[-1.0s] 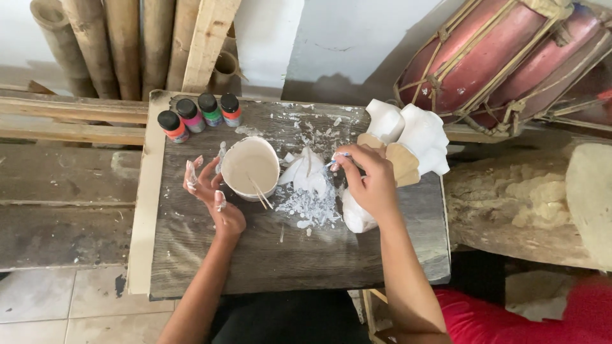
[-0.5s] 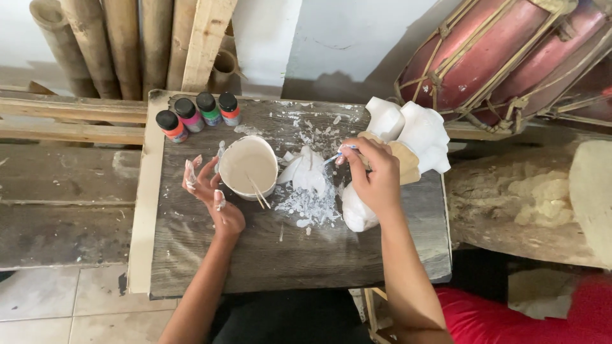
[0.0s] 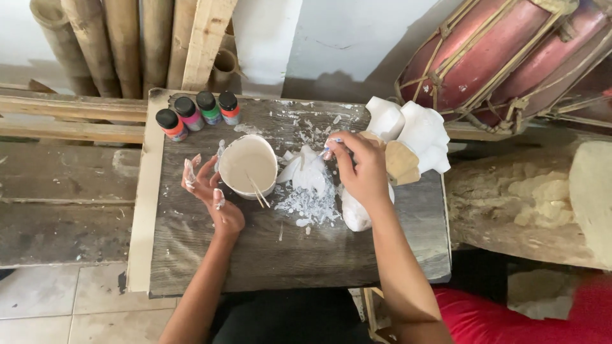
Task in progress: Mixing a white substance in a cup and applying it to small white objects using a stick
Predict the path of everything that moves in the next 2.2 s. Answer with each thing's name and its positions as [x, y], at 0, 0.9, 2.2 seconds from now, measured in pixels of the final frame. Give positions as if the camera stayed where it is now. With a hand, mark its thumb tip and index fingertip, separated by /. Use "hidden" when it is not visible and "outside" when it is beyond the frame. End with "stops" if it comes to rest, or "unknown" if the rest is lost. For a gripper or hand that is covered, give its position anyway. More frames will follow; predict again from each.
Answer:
thin blue and white applicator stick: [329, 147] [330, 147] [309, 157]
right hand: [332, 141]/[329, 145] [336, 138]/[331, 144] [317, 146]/[311, 148]

